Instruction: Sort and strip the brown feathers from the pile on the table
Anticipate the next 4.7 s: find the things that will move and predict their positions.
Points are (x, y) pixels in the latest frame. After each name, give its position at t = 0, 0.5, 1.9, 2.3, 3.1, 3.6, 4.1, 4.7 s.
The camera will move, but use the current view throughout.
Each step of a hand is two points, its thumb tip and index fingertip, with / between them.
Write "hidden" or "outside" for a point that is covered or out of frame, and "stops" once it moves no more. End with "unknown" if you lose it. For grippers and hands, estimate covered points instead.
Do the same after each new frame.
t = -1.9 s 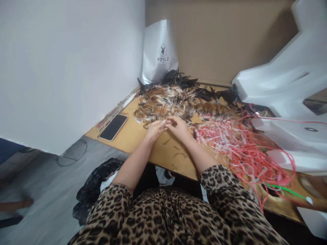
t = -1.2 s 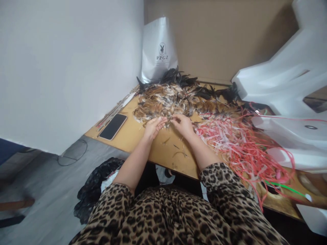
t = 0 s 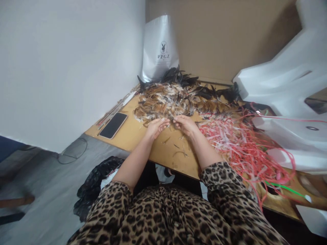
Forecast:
right hand: (174, 119)/(175, 120) (168, 120)/(170, 120) (172, 120)/(173, 121) (170, 125)/(172, 127) (171, 117)/(172, 119) (170, 117)/(170, 120) (170, 120)/(171, 120) (174, 118)/(174, 119)

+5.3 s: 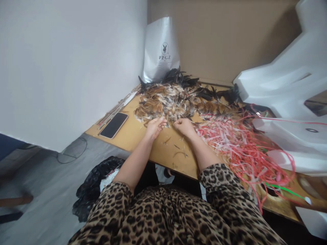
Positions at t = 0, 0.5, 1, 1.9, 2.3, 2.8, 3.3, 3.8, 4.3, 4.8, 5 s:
bunch of brown feathers: (157, 111) (165, 114) (165, 114) (158, 111) (155, 110) (159, 111) (165, 114) (168, 114) stops
left hand: (164, 118)/(165, 119) (170, 123)/(171, 124) (169, 123)/(170, 124) (164, 118)/(165, 119) (162, 116)/(163, 117) (165, 118)/(166, 119) (168, 122)/(169, 124) (170, 122)/(170, 126) stops
right hand: (174, 125)/(174, 126) (172, 119)/(172, 119) (170, 118)/(171, 120) (173, 118)/(172, 118) (169, 126)/(169, 126) (172, 121)/(174, 122) (171, 121)/(172, 123) stops

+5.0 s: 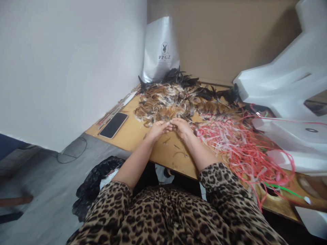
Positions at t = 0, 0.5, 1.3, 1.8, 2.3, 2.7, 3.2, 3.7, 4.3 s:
bunch of brown feathers: (169, 114) (169, 114) (173, 114) (174, 114) (169, 117) (180, 120) (185, 121) (198, 121) (195, 122)
left hand: (170, 123)/(171, 125) (171, 124)/(171, 127) (173, 126)/(173, 127) (171, 126)/(171, 129) (169, 121)/(170, 121) (181, 126)/(183, 127) (186, 130)/(185, 133) (193, 132)/(191, 135) (189, 134)/(188, 138)
right hand: (170, 121)/(172, 121) (170, 122)/(172, 123) (169, 123)/(171, 123) (170, 122)/(172, 125) (172, 124)/(173, 117) (179, 132)/(182, 123) (184, 133)/(185, 132) (191, 127)/(190, 124) (187, 129)/(186, 127)

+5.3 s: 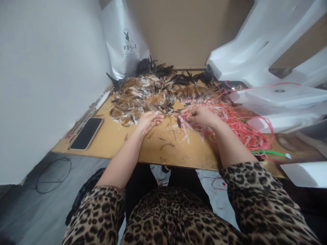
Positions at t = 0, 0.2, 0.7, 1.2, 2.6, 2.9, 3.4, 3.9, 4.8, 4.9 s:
bunch of brown feathers: (156, 104) (156, 104) (157, 104) (157, 104) (169, 118) (169, 121) (180, 120) (173, 112) stops
left hand: (159, 113)/(161, 114) (159, 112)/(161, 114) (160, 113)/(162, 115) (161, 115)/(163, 116) (170, 127)/(167, 131) (173, 135)/(168, 138) (174, 128)/(171, 132) (168, 119)/(167, 122) stops
right hand: (187, 120)/(189, 122) (187, 118)/(188, 120) (185, 113)/(186, 114) (175, 116)/(177, 116) (170, 117)/(170, 119) (165, 126)/(166, 127) (171, 122)/(173, 123) (169, 123)/(170, 125) (169, 120)/(170, 120) (169, 119)/(170, 119)

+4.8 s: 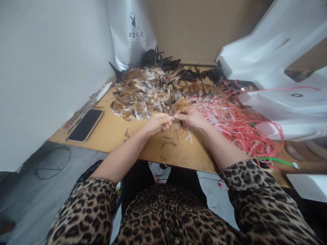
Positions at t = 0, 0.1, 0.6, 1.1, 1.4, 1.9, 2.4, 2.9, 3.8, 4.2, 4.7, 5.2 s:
bunch of brown feathers: (180, 108) (180, 108) (180, 107) (176, 109) (177, 107) (175, 108) (174, 113) stops
left hand: (173, 118)/(172, 122) (173, 118)/(170, 122) (174, 119)/(171, 121) (172, 120)/(170, 123) (170, 115)/(170, 118) (170, 114)/(172, 115) (172, 120)/(171, 119) (174, 123)/(172, 123) (173, 124)/(170, 123) (171, 122)/(169, 121) (172, 126)/(171, 123) (168, 123)/(173, 120)
right hand: (174, 118)/(174, 117) (174, 117)/(175, 117) (171, 114)/(172, 116) (173, 116)/(174, 117) (172, 115)/(175, 116) (171, 116)/(174, 118) (172, 121)/(175, 123) (172, 116)/(171, 119) (173, 122)/(172, 124) stops

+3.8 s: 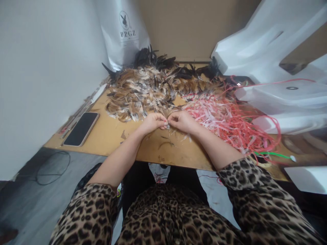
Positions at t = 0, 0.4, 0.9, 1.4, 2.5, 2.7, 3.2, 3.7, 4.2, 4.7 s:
bunch of brown feathers: (167, 114) (166, 114) (166, 115) (167, 114) (166, 115) (166, 115) (166, 112) (166, 111) (169, 103) (167, 105)
left hand: (169, 124)/(167, 123) (167, 122)/(165, 121) (168, 126)/(167, 123) (164, 123)/(169, 120) (161, 120)/(163, 121) (160, 121)/(163, 122) (163, 117)/(162, 115) (166, 118)/(162, 117) (162, 115)/(161, 114) (168, 119)/(165, 117)
right hand: (169, 122)/(168, 124) (169, 125)/(168, 125) (169, 123)/(167, 124) (168, 123)/(169, 125) (172, 121)/(171, 121) (173, 120)/(172, 121) (173, 118)/(172, 118) (169, 112)/(169, 112) (168, 109)/(170, 112) (166, 113)/(170, 116)

